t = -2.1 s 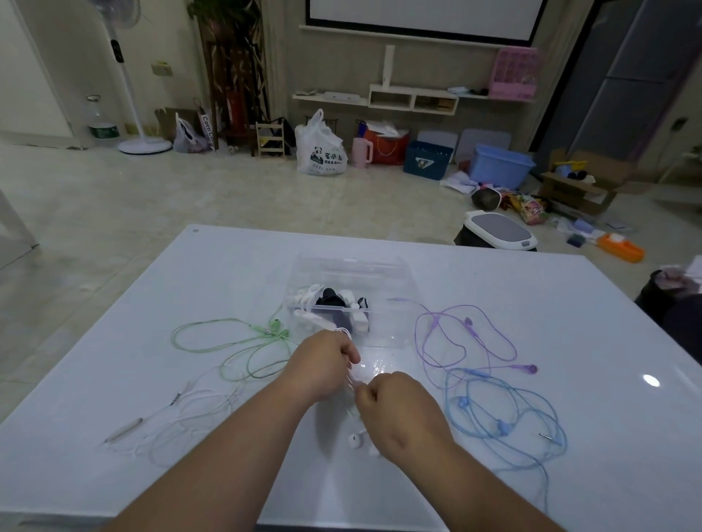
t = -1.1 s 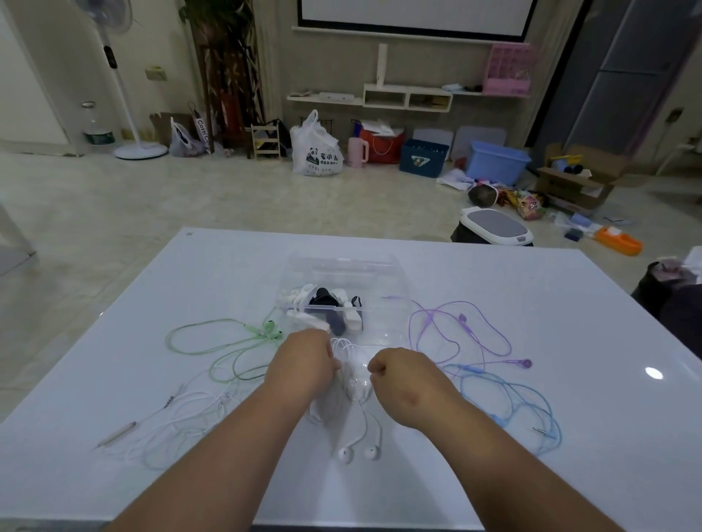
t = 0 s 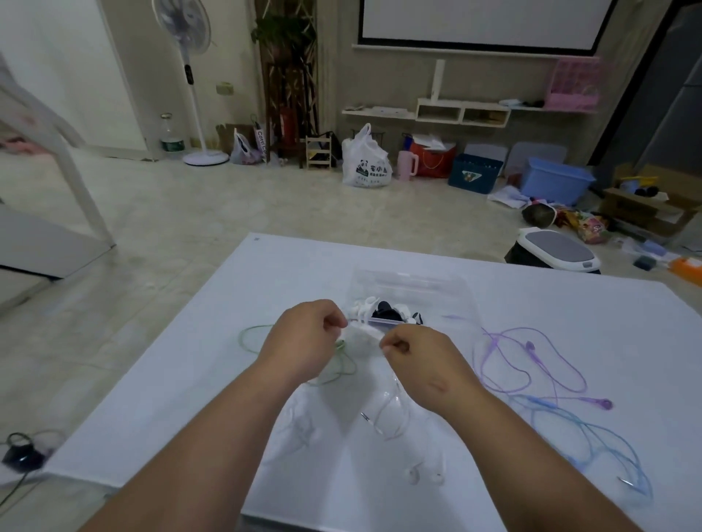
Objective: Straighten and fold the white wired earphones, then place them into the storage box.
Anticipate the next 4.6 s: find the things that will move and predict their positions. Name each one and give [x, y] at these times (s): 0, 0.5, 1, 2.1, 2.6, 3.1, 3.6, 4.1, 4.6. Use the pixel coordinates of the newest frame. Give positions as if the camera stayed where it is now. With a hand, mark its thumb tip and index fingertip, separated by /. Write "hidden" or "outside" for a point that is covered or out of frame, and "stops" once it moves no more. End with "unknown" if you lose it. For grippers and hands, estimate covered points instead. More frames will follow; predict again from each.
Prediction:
white earphones with rose-gold remote: [294, 426] [294, 426] [294, 426] [248, 431] [274, 368] [282, 347] [294, 325] [273, 317] [249, 315]
green wired earphones: [335, 364] [307, 347] [292, 333] [220, 353] stops
left hand: [329, 322]/[345, 325] [321, 365]/[315, 353] [297, 328]/[298, 323] [253, 390]/[249, 386] [262, 338]/[279, 310] [288, 300]/[292, 295] [302, 290]/[287, 305] [269, 245]/[279, 252] [267, 250]/[275, 256]
right hand: [393, 340]/[378, 347] [345, 371]/[333, 326] [339, 343]/[341, 362] [300, 418]/[301, 419] [310, 340]/[313, 344] [319, 315]/[318, 321] [338, 291]/[333, 297] [310, 312]/[308, 337] [328, 315]/[316, 293]

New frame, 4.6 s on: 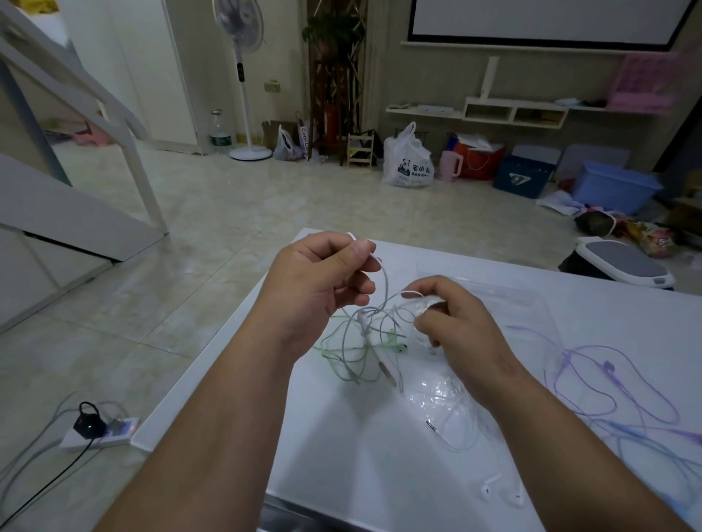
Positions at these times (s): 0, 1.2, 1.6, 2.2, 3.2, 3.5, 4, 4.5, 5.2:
white earphones with rose-gold remote: [378, 318] [394, 329] [385, 319] [372, 287] [388, 315] [386, 306] [394, 311] [389, 298] [378, 304]
left hand: [370, 250]/[375, 256] [365, 342]/[397, 336] [382, 300]/[383, 304] [314, 216]/[319, 238] [315, 215]/[313, 228] [345, 240]/[342, 241] [400, 334]/[370, 246] [323, 268]/[327, 230] [319, 292]/[314, 245]
right hand: [413, 319]/[401, 296] [427, 264]/[416, 277] [442, 264]/[420, 272] [403, 301]/[397, 311] [398, 305]/[393, 313] [414, 284]/[408, 289] [421, 284]/[415, 286] [458, 264]/[450, 273] [449, 256]/[439, 262]

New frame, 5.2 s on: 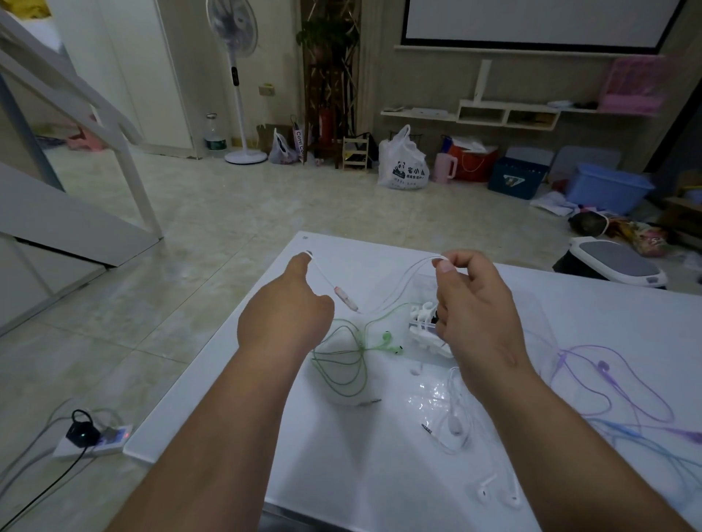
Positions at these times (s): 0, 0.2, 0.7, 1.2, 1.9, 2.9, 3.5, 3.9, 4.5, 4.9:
white earphones with rose-gold remote: [373, 307] [374, 310] [371, 314] [353, 306] [370, 303] [353, 297] [379, 309] [378, 316] [390, 314] [380, 294]
left hand: [314, 295]/[308, 249] [308, 288]/[308, 241] [336, 243]/[345, 210] [352, 235]/[353, 250] [338, 247]/[348, 249] [268, 259]/[267, 239] [268, 268]/[267, 248] [343, 287]/[362, 259] [388, 319]/[374, 313] [312, 266]/[333, 255]
right hand: [443, 258]/[433, 265] [432, 265]/[423, 274] [424, 269]/[432, 310] [425, 274]/[427, 308] [391, 321]/[377, 325] [408, 305]/[403, 322] [419, 280]/[400, 296] [413, 306]/[401, 324] [413, 305]/[404, 324] [422, 309]/[421, 331]

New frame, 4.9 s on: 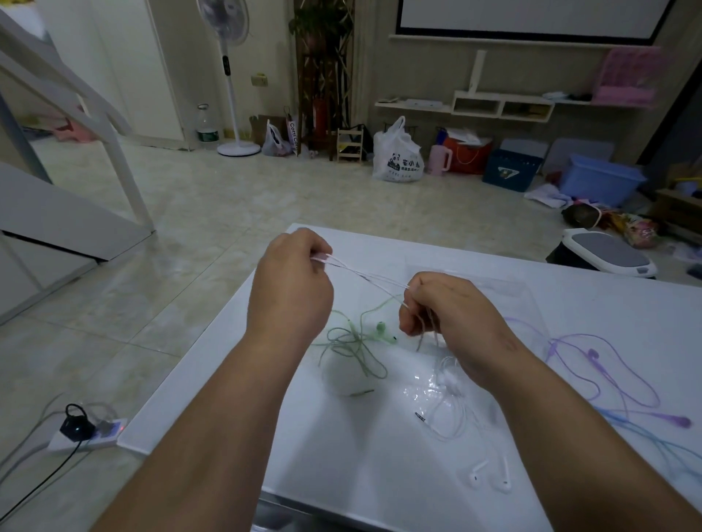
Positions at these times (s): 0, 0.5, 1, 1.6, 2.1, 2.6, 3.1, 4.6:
white earphones with rose-gold remote: [373, 283] [374, 277] [390, 298] [384, 302] [369, 286] [381, 300] [379, 304] [373, 293]
left hand: [304, 256]/[326, 245] [325, 296]/[340, 300] [389, 300]/[383, 288] [373, 293]/[368, 302] [250, 267]/[260, 241] [350, 325]/[383, 285] [351, 289]/[348, 304] [352, 270]/[352, 267]
right hand: [414, 298]/[413, 320] [420, 281]/[410, 295] [403, 279]/[393, 296] [400, 282]/[389, 298] [424, 303]/[423, 322] [404, 301]/[398, 318] [412, 302]/[408, 315] [392, 280]/[371, 290]

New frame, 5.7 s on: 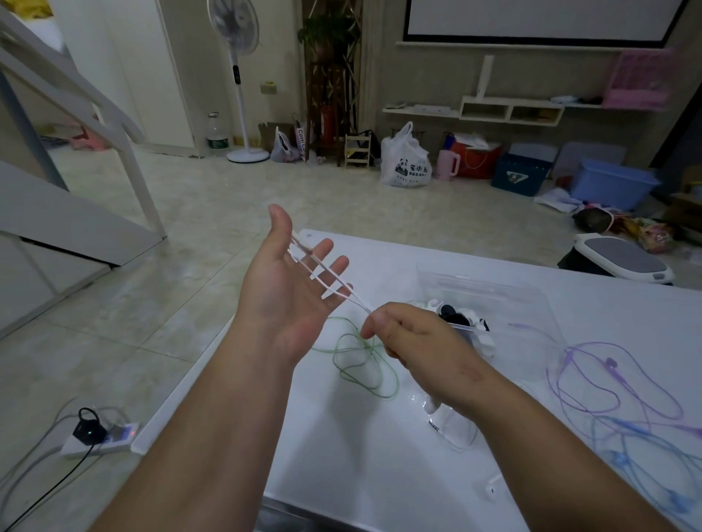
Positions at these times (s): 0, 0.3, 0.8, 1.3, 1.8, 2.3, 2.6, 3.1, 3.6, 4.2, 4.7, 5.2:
white earphones with rose-gold remote: [346, 292] [343, 311] [343, 320] [366, 335] [376, 329] [393, 294] [403, 293] [414, 310] [378, 308] [381, 322] [457, 291] [485, 308]
left hand: [280, 207]/[303, 218] [255, 216]/[285, 225] [281, 237]/[299, 243] [356, 271]/[356, 301] [375, 290]/[366, 319] [370, 286]/[360, 273] [366, 276]/[373, 274] [379, 302]/[387, 307] [343, 272]/[361, 272] [352, 281]/[372, 282] [357, 288]/[375, 276] [445, 296]/[481, 288]
right hand: [370, 311]/[367, 338] [369, 328]/[371, 356] [385, 334]/[367, 355] [391, 301]/[385, 287] [390, 299]/[381, 311] [426, 289]/[436, 297] [442, 256]/[419, 298] [452, 288]/[453, 286] [399, 304]/[385, 328] [386, 341]/[394, 364] [454, 297]/[442, 322] [462, 314]/[447, 336]

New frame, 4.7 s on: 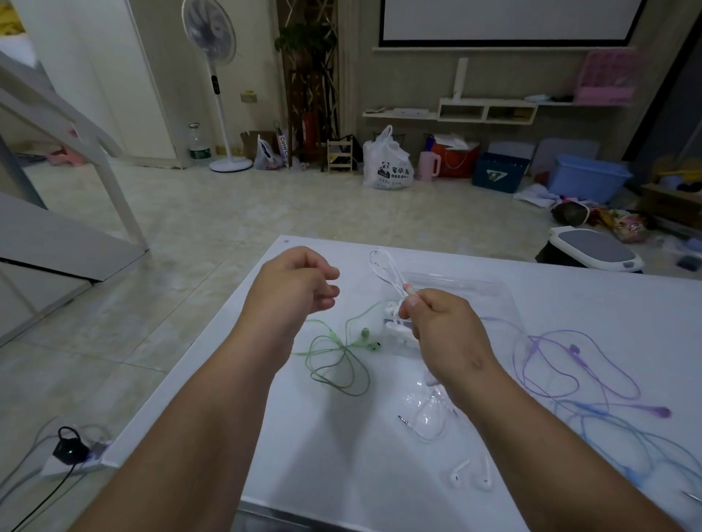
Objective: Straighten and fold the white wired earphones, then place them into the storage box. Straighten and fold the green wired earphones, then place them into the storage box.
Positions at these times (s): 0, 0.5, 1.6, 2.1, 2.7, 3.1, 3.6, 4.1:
white earphones with rose-gold remote: [399, 285] [417, 298] [422, 416] [424, 412] [435, 414] [430, 417] stops
left hand: [318, 289]/[332, 276] [400, 292]/[432, 282] [406, 372]/[416, 369] [416, 378]/[407, 380] [416, 377]/[412, 389] [388, 370]/[402, 379] [358, 342]/[375, 341] [316, 366]/[338, 351]
right hand: [411, 292]/[399, 317] [418, 308]/[403, 329] [483, 322]/[464, 320] [477, 324]/[459, 325] [472, 329]/[457, 329] [469, 333]/[454, 332] [434, 343]/[422, 348] [361, 383]/[361, 362]

